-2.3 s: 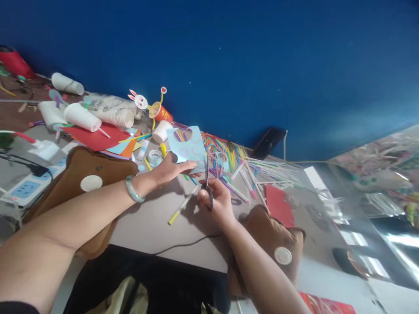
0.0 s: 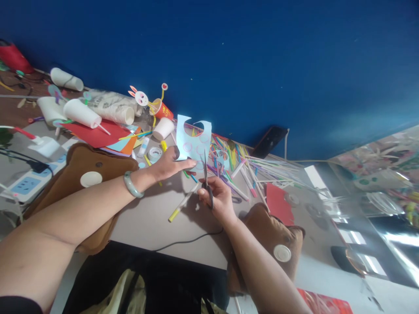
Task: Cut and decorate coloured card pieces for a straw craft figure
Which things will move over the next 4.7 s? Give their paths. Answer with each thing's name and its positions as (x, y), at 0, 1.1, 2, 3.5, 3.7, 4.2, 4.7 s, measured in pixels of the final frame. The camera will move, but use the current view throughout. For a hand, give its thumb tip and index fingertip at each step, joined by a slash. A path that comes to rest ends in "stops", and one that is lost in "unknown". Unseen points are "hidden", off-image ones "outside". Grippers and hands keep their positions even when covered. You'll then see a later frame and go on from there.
light blue card sheet with holes: (194, 143) (199, 143) (201, 143) (208, 150) (208, 152) stops

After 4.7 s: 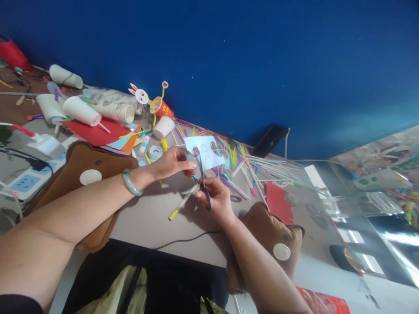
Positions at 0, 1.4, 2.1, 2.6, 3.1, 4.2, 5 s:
light blue card sheet with holes: (206, 152) (215, 158) (216, 160) (216, 164) (217, 165) (218, 166) (219, 169)

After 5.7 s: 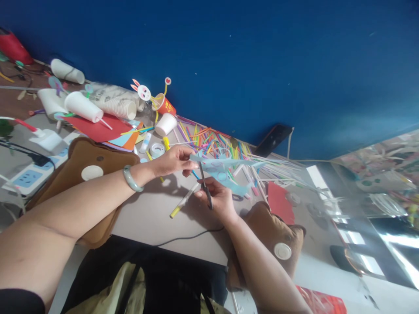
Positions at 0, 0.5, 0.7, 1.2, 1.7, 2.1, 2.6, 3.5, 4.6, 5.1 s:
light blue card sheet with holes: (223, 168) (223, 171) (222, 170) (224, 170) (223, 171) (222, 171) (221, 174) (222, 180) stops
right hand: (193, 193)/(199, 184) (194, 194)/(198, 184) (194, 194)/(199, 184) (196, 192)/(200, 183) (198, 192)/(199, 184) (198, 194)/(199, 184) (199, 195)/(199, 184) (197, 194)/(203, 200) stops

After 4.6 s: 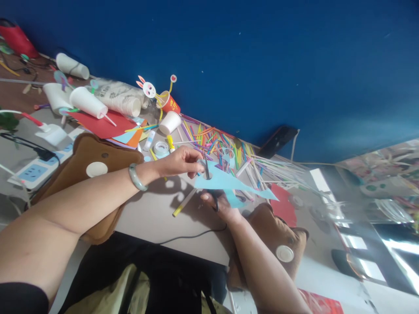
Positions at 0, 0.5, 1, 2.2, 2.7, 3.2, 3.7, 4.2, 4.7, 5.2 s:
light blue card sheet with holes: (227, 181) (226, 183) (224, 180) (220, 180) (219, 177) stops
right hand: (197, 192)/(206, 198) (199, 192)/(209, 199) (199, 194)/(203, 181) (201, 195)/(208, 187) (199, 194)/(206, 188) (199, 191)/(210, 195) (198, 192)/(205, 189) (199, 192)/(205, 184) (199, 192)/(206, 186) (199, 192)/(209, 193)

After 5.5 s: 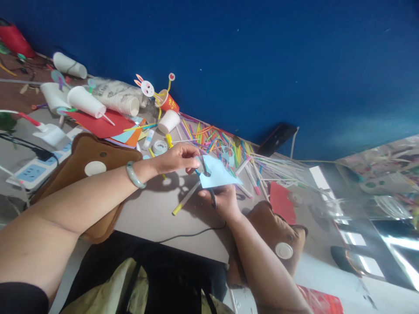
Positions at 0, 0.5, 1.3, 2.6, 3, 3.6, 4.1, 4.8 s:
left hand: (201, 165)/(194, 167) (200, 162)/(193, 165) (201, 166)/(194, 168) (200, 165)/(192, 167) (198, 163)/(191, 164) (196, 160)/(190, 163) stops
right hand: (196, 192)/(211, 194) (198, 191)/(211, 197) (199, 192)/(209, 199) (198, 191)/(210, 198) (197, 192)/(209, 200) (196, 193)/(207, 198) (196, 192)/(205, 196) (198, 188)/(201, 181)

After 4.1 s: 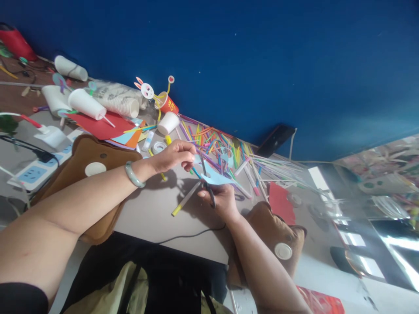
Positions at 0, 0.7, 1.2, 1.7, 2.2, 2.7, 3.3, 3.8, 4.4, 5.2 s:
black-handled scissors: (206, 179) (207, 177) (210, 179) (218, 174) (215, 175) (215, 177) (214, 174) (219, 173) (219, 173) (205, 182)
light blue card sheet with holes: (216, 175) (216, 171) (214, 168) (222, 169) (216, 169) (215, 169) (216, 156) stops
small light blue card cutout: (197, 159) (197, 157) (191, 149) (191, 151) hidden hidden (194, 156) (200, 178) (200, 181) (199, 164)
left hand: (194, 159)/(188, 163) (194, 159)/(189, 161) (189, 148)/(184, 154) (194, 156)/(189, 156) (197, 168)/(194, 165) (202, 178)/(197, 176) (193, 155)/(191, 160) (203, 176)/(194, 179) (204, 179)/(197, 179) (198, 163)/(194, 162)
right hand: (195, 193)/(204, 197) (197, 188)/(200, 182) (201, 184)/(205, 180) (209, 178)/(213, 175) (204, 180)/(209, 176) (212, 185)/(206, 175) (202, 181)/(208, 175) (204, 182)/(213, 173) (205, 180)/(212, 173) (196, 188)/(200, 181)

